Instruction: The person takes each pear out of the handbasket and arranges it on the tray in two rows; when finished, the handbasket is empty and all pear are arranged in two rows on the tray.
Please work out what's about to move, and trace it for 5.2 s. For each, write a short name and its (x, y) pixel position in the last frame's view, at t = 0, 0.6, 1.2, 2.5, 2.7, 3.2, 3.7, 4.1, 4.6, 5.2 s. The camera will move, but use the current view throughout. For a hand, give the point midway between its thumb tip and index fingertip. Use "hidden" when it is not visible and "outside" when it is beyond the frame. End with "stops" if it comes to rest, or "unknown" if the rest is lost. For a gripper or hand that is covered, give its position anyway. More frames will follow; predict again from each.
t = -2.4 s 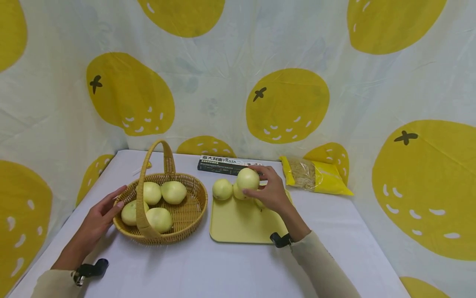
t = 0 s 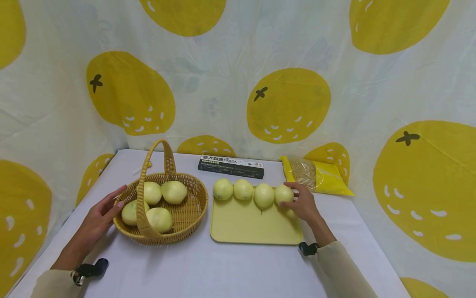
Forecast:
right hand: (287, 193) (288, 190) (272, 181) (209, 190) (202, 193) (185, 197) (168, 204) (158, 210) (155, 219) (157, 216)

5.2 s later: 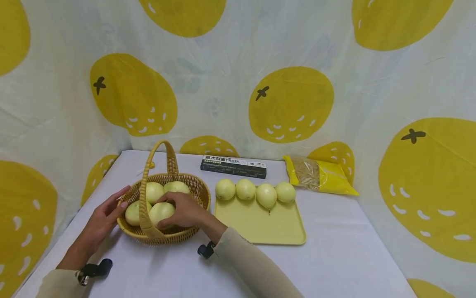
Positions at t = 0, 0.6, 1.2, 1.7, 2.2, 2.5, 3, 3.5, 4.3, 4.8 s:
pale yellow pear: (162, 215) (165, 201) (174, 196) (193, 194) (215, 197) (222, 201) (226, 212) (225, 213) (223, 212) (223, 210)
right hand: (160, 216) (164, 199) (175, 193) (194, 192) (217, 194) (224, 198) (228, 209) (227, 211) (230, 213) (235, 205)

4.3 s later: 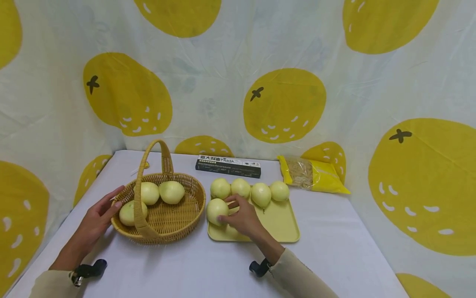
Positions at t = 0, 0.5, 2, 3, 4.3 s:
right hand: (226, 212) (230, 204) (179, 184) (173, 189) (171, 184)

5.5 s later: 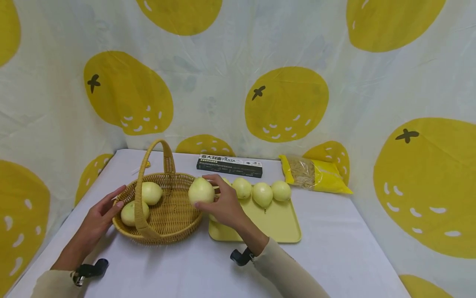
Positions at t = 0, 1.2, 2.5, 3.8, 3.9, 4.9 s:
pale yellow pear: (201, 193) (243, 206) (242, 213) stops
right hand: (202, 190) (245, 202) (246, 205) (202, 190) (199, 190) (156, 197)

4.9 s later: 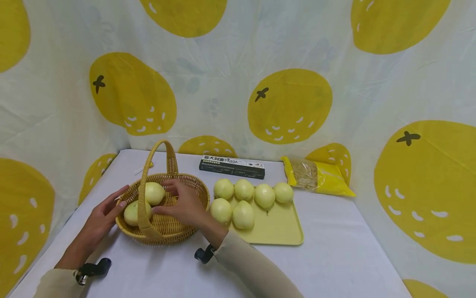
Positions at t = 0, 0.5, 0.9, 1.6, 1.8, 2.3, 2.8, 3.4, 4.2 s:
pale yellow-green pear: (137, 214) (137, 214) (137, 214) (138, 218) (139, 218) (147, 209) (165, 202) (181, 198) (209, 197)
right hand: (159, 198) (146, 205) (139, 209) (135, 219) (136, 218) (146, 208) (162, 200) (180, 195) (210, 192)

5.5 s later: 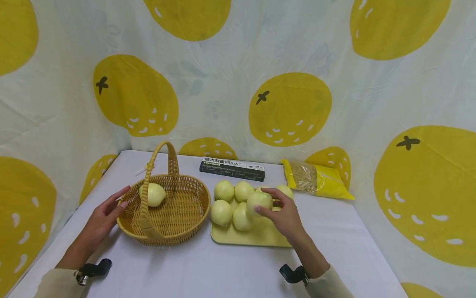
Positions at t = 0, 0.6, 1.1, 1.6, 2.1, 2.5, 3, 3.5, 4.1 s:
pale yellow-green pear: (259, 204) (269, 213) (269, 220) (267, 219) (266, 219) (266, 218) (266, 218) (266, 218) hidden
right hand: (262, 199) (274, 206) (274, 215) (272, 214) (272, 213) (273, 214) (278, 209) (267, 193) (239, 186)

